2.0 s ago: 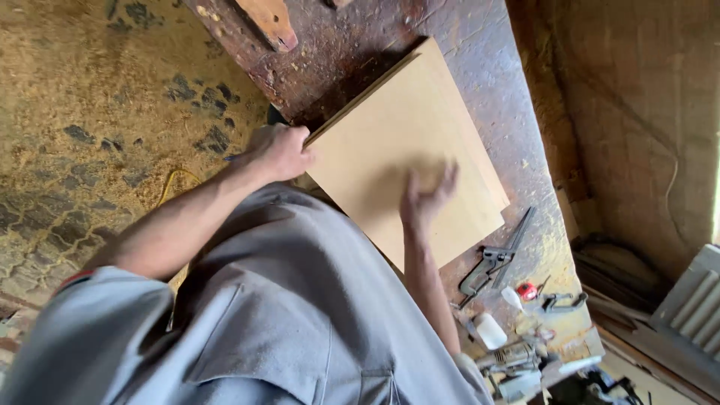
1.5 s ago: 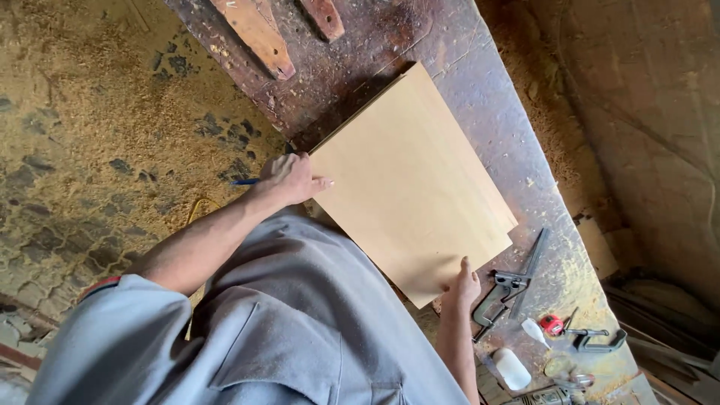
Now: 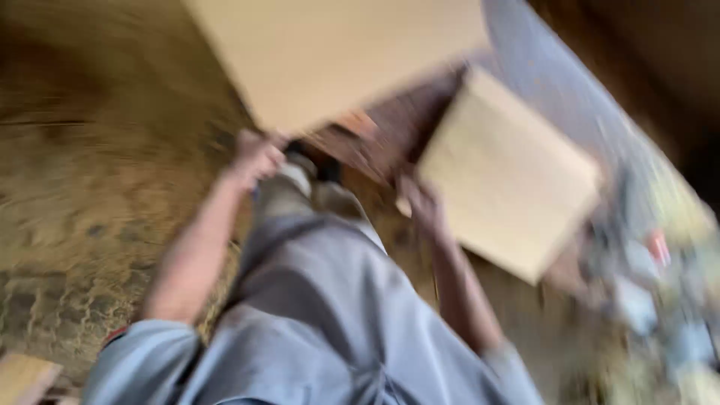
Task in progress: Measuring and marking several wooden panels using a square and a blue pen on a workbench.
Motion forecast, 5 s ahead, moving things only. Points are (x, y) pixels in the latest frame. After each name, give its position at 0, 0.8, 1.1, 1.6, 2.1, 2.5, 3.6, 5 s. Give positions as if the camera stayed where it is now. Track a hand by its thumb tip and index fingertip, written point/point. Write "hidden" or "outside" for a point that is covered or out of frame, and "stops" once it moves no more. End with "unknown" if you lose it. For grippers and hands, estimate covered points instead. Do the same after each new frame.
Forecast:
blue pen: (215, 175) outside outside outside hidden hidden outside hidden
plain light wooden panel: (338, 56) (56, 10) stops
wooden panel with yellow streak: hidden outside outside outside outside outside outside (491, 226)
left hand: (285, 129)/(286, 143) outside outside outside outside outside outside (447, 248)/(443, 246)
right hand: (408, 185)/(405, 175) (192, 121)/(196, 96) outside outside outside outside outside (494, 320)/(492, 306)

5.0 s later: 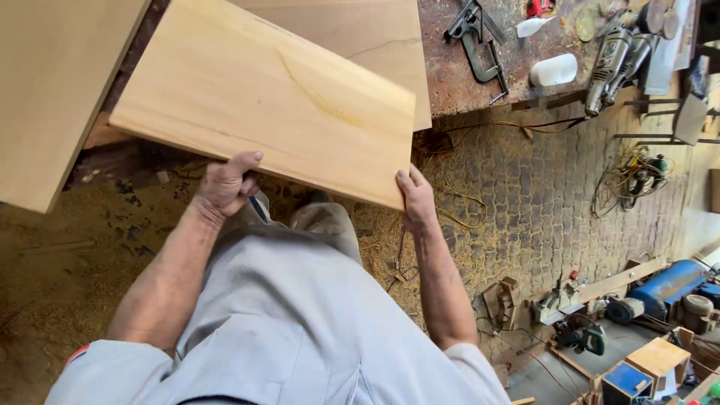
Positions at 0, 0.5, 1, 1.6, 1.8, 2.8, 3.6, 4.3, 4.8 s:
blue pen: hidden (266, 233) (190, 219) (173, 204) (166, 223) (125, 341) (255, 203) (205, 192) (173, 186)
plain light wooden panel: (56, 90) (56, 90) (56, 90) (56, 90) (56, 90) (14, 149) (320, 81) (330, 86) (338, 96)
wooden panel with yellow streak: (270, 101) (321, 83) (328, 82) (329, 87) (324, 85) (315, 62) stops
left hand: (258, 158)/(257, 159) (249, 180)/(245, 186) (239, 184)/(218, 167) (234, 181)/(213, 164) (219, 189)/(203, 179) (38, 314)/(51, 306) (256, 156)/(244, 162) (252, 190)/(219, 161) (242, 181)/(223, 172)
right hand: (399, 173)/(396, 162) (434, 112)/(438, 97) (427, 133)/(437, 84) (423, 130)/(424, 89) (423, 132)/(424, 85) (137, 72)/(134, 89) (409, 131)/(396, 140) (426, 135)/(428, 84) (430, 135)/(433, 92)

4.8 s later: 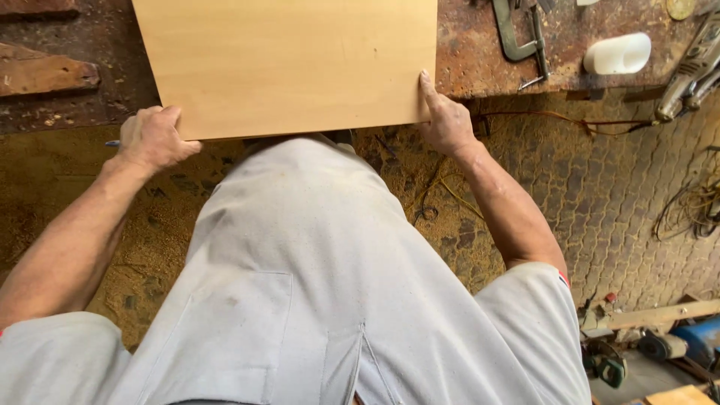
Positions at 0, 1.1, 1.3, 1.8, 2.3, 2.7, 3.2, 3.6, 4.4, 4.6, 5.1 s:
blue pen: (114, 143) (116, 152) (120, 151) (117, 146) (116, 146) (124, 148) (132, 135) (134, 133) (146, 134) (150, 132) (115, 118)
plain light wooden panel: (290, 62) (296, 100) (301, 104) (301, 106) (299, 101) (280, 60) (237, 25) (242, 21) (287, 27) (285, 19) outside
left hand: (197, 145)/(174, 133) (183, 140)/(176, 148) (187, 139)/(178, 151) (193, 138)/(177, 146) (191, 138)/(176, 146) (191, 135)/(185, 148) (186, 130)/(186, 141) (183, 132)/(179, 143) (178, 134)/(175, 133) (184, 132)/(180, 135) (167, 142)/(166, 141)
right hand: (424, 118)/(429, 66) (431, 114)/(426, 64) (432, 112)/(429, 62) (432, 112)/(433, 64) (434, 109)/(429, 62) (422, 113)/(424, 64) (412, 111)/(421, 61) (406, 104)/(423, 60) (418, 104)/(437, 60) (417, 100)/(436, 55) (427, 99)/(425, 65)

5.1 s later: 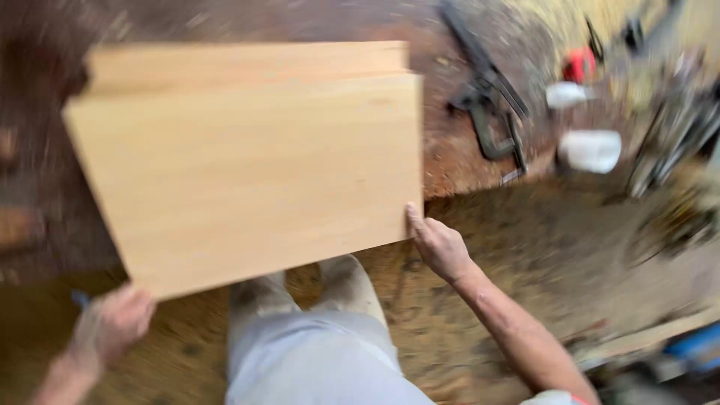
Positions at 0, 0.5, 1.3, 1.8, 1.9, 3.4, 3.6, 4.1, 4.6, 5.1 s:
blue pen: (81, 299) hidden hidden hidden hidden hidden hidden hidden hidden (53, 376)
plain light wooden panel: (253, 180) (339, 176) (268, 168) (271, 164) (269, 162) (205, 205) (225, 204) (267, 210) (253, 182) (89, 221)

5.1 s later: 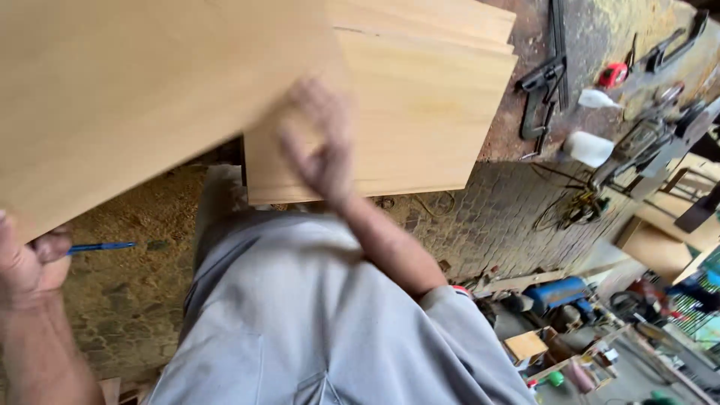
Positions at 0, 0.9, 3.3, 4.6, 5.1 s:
blue pen: (99, 246) (134, 231) hidden hidden hidden
plain light wooden panel: (146, 84) (20, 157) hidden outside outside
wooden panel with yellow streak: (399, 124) (375, 123) (343, 226) (367, 195) (204, 300)
left hand: (10, 216)/(41, 209) (18, 212)/(61, 198) (214, 228)/(211, 211) (276, 229)/(276, 214) outside/(134, 381)
right hand: (291, 133)/(304, 94) (452, 184)/(439, 169) (499, 296)/(500, 260) unknown

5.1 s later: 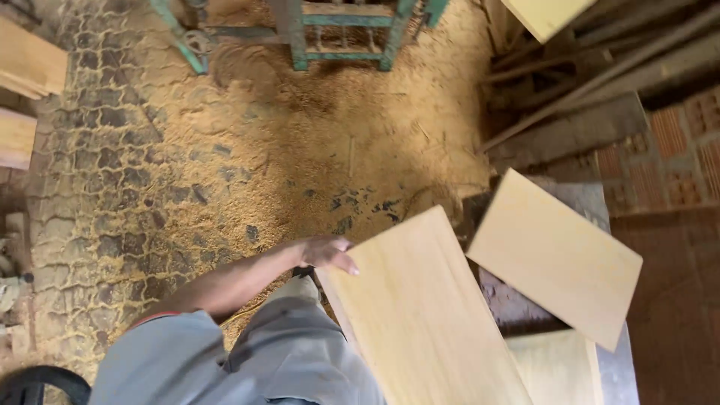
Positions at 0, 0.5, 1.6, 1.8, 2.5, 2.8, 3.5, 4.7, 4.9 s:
blue pen: hidden (200, 166) outside outside outside outside hidden hidden outside
wooden panel with yellow streak: (422, 321) (341, 199) outside outside outside outside outside hidden hidden
left hand: (355, 277)/(364, 271) (231, 136)/(245, 138) outside outside outside outside outside outside outside

